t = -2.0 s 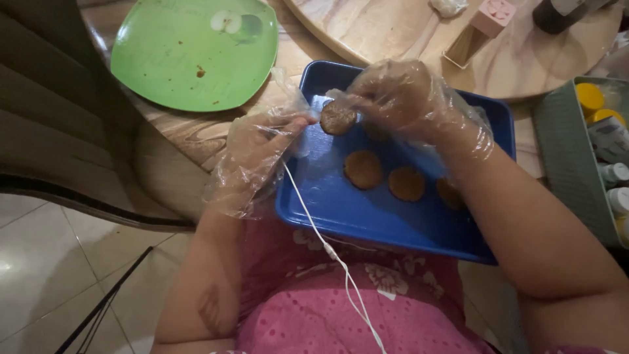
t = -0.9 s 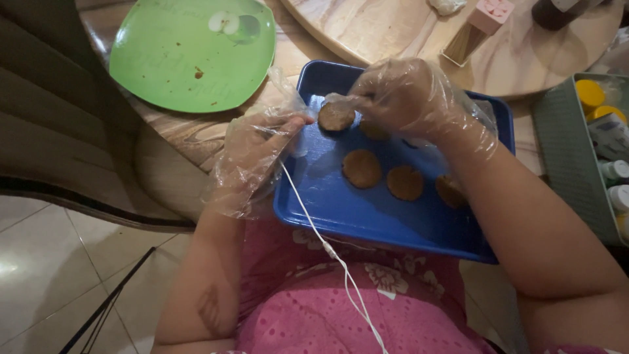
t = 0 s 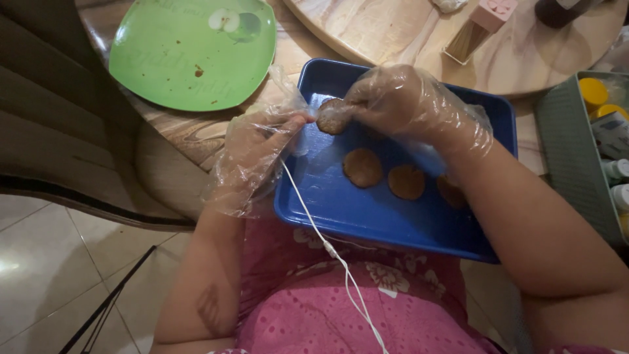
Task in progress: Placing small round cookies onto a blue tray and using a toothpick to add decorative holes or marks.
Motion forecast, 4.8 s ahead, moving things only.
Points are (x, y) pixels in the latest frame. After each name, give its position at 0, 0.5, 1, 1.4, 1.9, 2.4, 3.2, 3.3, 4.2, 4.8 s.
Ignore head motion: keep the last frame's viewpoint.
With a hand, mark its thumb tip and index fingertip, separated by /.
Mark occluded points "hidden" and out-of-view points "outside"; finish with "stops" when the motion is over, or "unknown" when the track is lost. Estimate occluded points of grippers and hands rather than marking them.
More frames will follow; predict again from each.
left hand: (305, 117)/(311, 117) (305, 119)/(311, 117) (304, 119)/(311, 118) (306, 120)/(311, 118) (305, 114)/(308, 110) (305, 112)/(308, 107) (303, 112)/(304, 109) (305, 113)/(307, 111) (292, 118)/(299, 119) (298, 118)/(304, 116)
right hand: (346, 110)/(347, 106) (346, 106)/(344, 102) (344, 108)/(344, 103) (344, 117)/(340, 111) (338, 104)/(337, 103) (346, 102)/(343, 99) (336, 108)/(339, 103) (340, 109)/(343, 102) (339, 101)/(344, 101) (334, 103)/(345, 103)

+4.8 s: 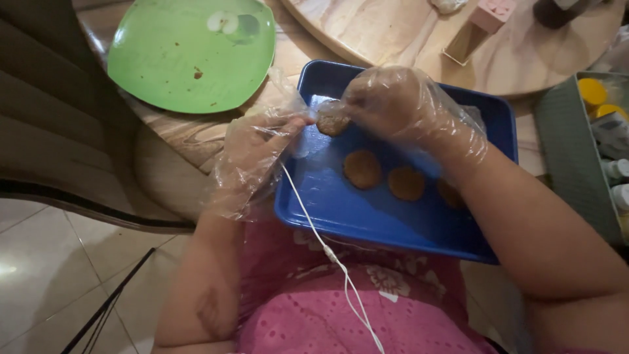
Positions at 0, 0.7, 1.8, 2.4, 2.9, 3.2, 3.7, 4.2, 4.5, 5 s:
wooden toothpick: (340, 113) (346, 106) (344, 114) (340, 115) (342, 114) (385, 83) (386, 109) (376, 118) (376, 117) (378, 114)
right hand: (340, 105)/(351, 105) (340, 99)/(359, 98) (350, 106)/(354, 108) (342, 105)/(354, 109) (342, 108)/(350, 109) (394, 56)/(415, 65) (384, 92)/(395, 99) (377, 103)/(385, 106) (371, 100)/(384, 107) (376, 92)/(388, 104)

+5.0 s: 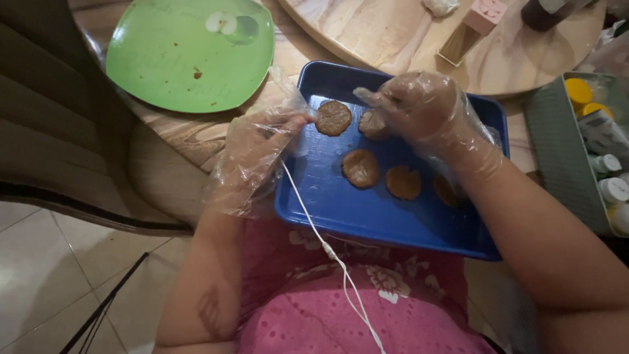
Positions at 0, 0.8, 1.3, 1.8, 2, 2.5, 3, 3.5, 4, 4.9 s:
right hand: (371, 91)/(383, 102) (372, 109)/(383, 111) (373, 101)/(383, 108) (369, 89)/(391, 104) (371, 101)/(385, 107) (368, 96)/(387, 102) (367, 96)/(386, 104) (367, 102)/(379, 106) (367, 80)/(388, 94) (372, 95)/(386, 98)

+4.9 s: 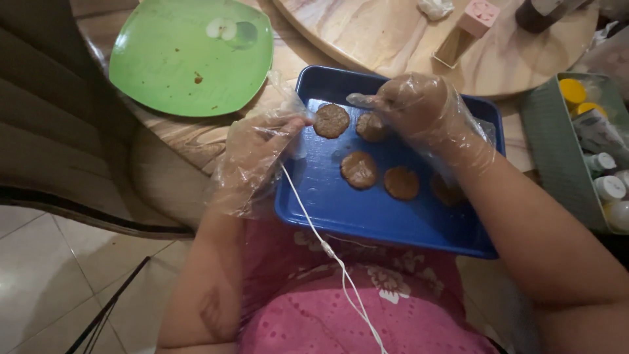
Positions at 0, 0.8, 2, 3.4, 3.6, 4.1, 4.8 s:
right hand: (370, 97)/(383, 100) (374, 105)/(385, 109) (373, 116)/(383, 117) (376, 107)/(388, 112) (375, 98)/(392, 106) (372, 103)/(386, 110) (362, 102)/(397, 113)

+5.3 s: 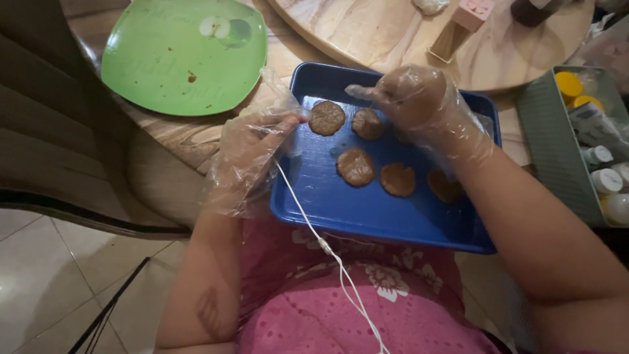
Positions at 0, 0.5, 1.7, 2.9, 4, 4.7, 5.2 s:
right hand: (355, 94)/(388, 103) (357, 89)/(385, 101) (359, 91)/(386, 105) (360, 83)/(375, 89) (360, 94)/(387, 101) (367, 96)/(388, 105) (372, 103)/(389, 110)

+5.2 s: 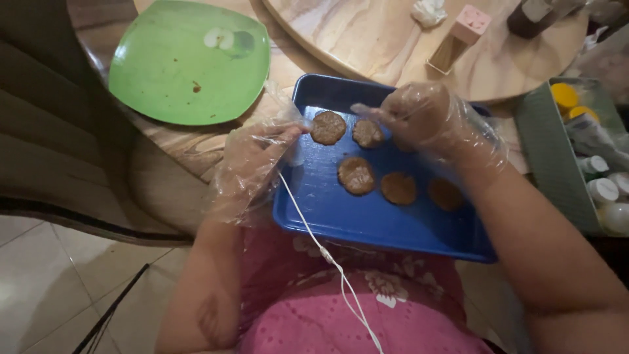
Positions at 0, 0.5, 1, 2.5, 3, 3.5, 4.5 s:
right hand: (372, 114)/(388, 120) (367, 108)/(388, 120) (371, 122)/(384, 126) (375, 116)/(386, 117) (371, 106)/(396, 115) (375, 97)/(393, 111) (361, 96)/(396, 108)

